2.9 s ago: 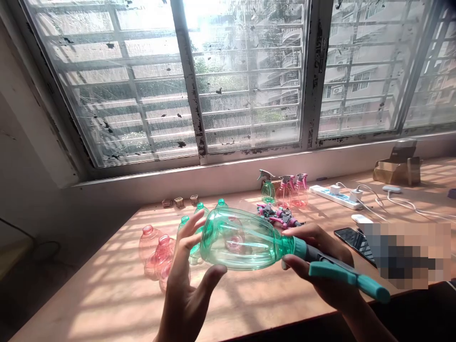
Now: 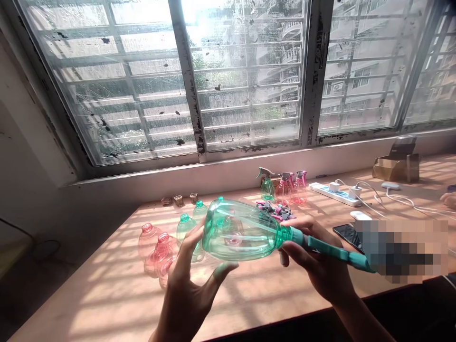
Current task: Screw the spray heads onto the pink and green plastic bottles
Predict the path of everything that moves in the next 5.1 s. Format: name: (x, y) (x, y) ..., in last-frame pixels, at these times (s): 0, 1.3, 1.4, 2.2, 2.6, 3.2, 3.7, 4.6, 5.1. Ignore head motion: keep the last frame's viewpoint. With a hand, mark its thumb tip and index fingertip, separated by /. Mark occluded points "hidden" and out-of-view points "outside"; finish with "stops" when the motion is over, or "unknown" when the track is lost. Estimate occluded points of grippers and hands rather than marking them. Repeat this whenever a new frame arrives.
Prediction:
green plastic bottle: (242, 230) (242, 234) (239, 234) (237, 236) (247, 227) (251, 233) (248, 232) (243, 238) (247, 234)
teal and grey spray head: (332, 251) (333, 262) (332, 253) (327, 280) (339, 254) (348, 263) (345, 261) (340, 269) (344, 253)
left hand: (226, 255)/(212, 227) (230, 259)/(211, 230) (228, 256)/(210, 229) (213, 250)/(212, 224) (222, 255)/(213, 221) (223, 257)/(214, 225) (228, 259)/(214, 222) (228, 265)/(212, 230) (227, 259)/(211, 233)
right hand: (279, 244)/(283, 234) (277, 247)/(284, 239) (280, 248)/(284, 240) (272, 257)/(281, 240) (283, 244)/(288, 234) (287, 250)/(294, 234) (287, 250)/(292, 235) (283, 251)/(289, 240) (292, 245)/(291, 234)

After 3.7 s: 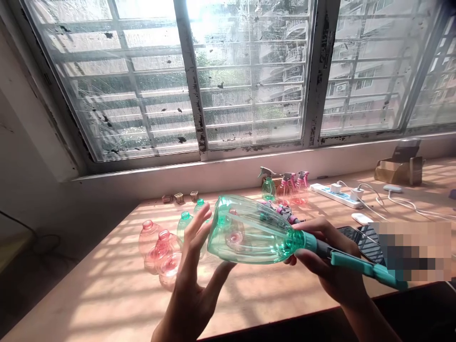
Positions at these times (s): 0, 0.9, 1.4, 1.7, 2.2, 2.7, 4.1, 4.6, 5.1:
green plastic bottle: (251, 231) (245, 237) (249, 233) (248, 232) (246, 232) (245, 232) (246, 233) (243, 240) (241, 241)
teal and grey spray head: (349, 262) (343, 270) (348, 254) (345, 258) (341, 263) (342, 266) (343, 257) (345, 274) (340, 272)
left hand: (230, 257)/(216, 220) (230, 262)/(215, 228) (229, 257)/(214, 231) (227, 254)/(216, 232) (224, 255)/(217, 230) (232, 263)/(213, 227) (229, 258)/(215, 227) (228, 267)/(209, 231) (232, 288)/(207, 228)
right hand: (289, 250)/(294, 234) (285, 250)/(291, 240) (295, 245)/(294, 233) (288, 247)/(293, 234) (282, 245)/(289, 232) (283, 246)/(292, 232) (293, 252)/(292, 234) (285, 264)/(288, 246) (282, 267)/(286, 251)

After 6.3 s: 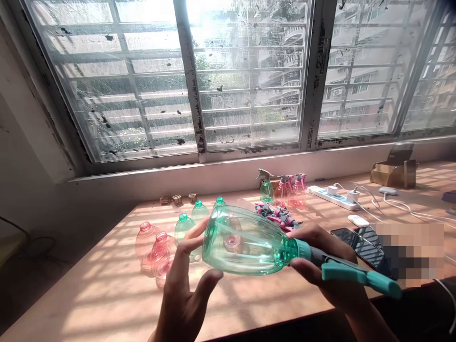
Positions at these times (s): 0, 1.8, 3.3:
green plastic bottle: (244, 240) (219, 255) (312, 210)
teal and grey spray head: (343, 271) (291, 270) (311, 186)
pink plastic bottle: (163, 258) (163, 258) (189, 268)
left hand: (218, 264)/(210, 239) (195, 242)/(201, 227) (195, 248)/(190, 229)
right hand: (284, 256)/(290, 246) (258, 270)/(248, 249) (308, 187)/(312, 183)

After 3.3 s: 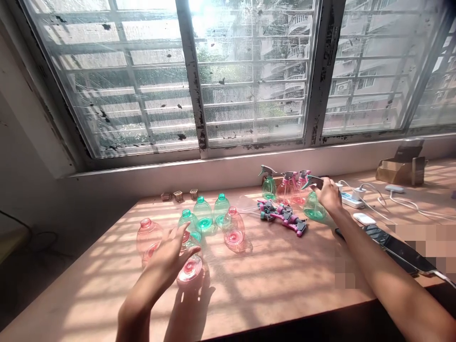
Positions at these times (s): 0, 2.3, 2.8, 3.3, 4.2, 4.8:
pink plastic bottle: (190, 265) (224, 243) (239, 256) (246, 276) (246, 269) (247, 271)
pink and grey spray head: hidden (398, 298) (326, 264) (289, 264) (294, 262) (294, 264)
left hand: (196, 245)/(191, 226) (237, 256)/(225, 221) (253, 280)/(249, 241) (264, 299)/(250, 248) (241, 283)/(225, 249) (240, 285)/(227, 250)
right hand: (311, 184)/(316, 179) (419, 331)/(362, 255) (346, 266)/(303, 252) (272, 273)/(270, 262) (273, 272)/(274, 264) (274, 272)/(275, 271)

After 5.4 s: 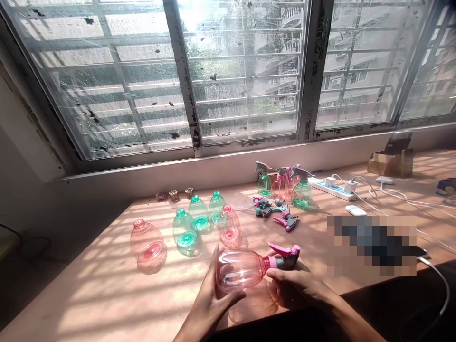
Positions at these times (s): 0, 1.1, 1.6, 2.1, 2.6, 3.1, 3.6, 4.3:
right hand: (268, 269)/(267, 261) (267, 269)/(268, 261) (269, 266)/(268, 258) (269, 260)/(272, 258) stops

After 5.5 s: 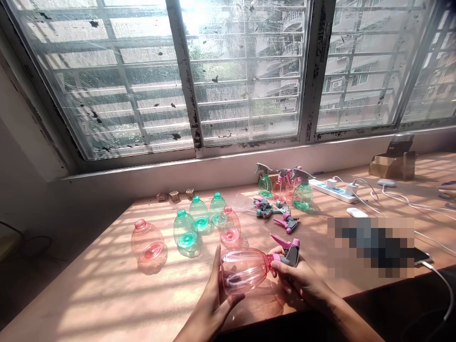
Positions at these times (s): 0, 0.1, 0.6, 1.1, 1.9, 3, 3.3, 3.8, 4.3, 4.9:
left hand: (240, 292)/(215, 247) (241, 293)/(217, 249) (240, 294)/(218, 249) (240, 296)/(220, 251) (242, 297)/(219, 246) (233, 283)/(223, 248) (234, 284)/(221, 248) (236, 286)/(222, 248) (235, 287)/(223, 249) (236, 291)/(220, 247)

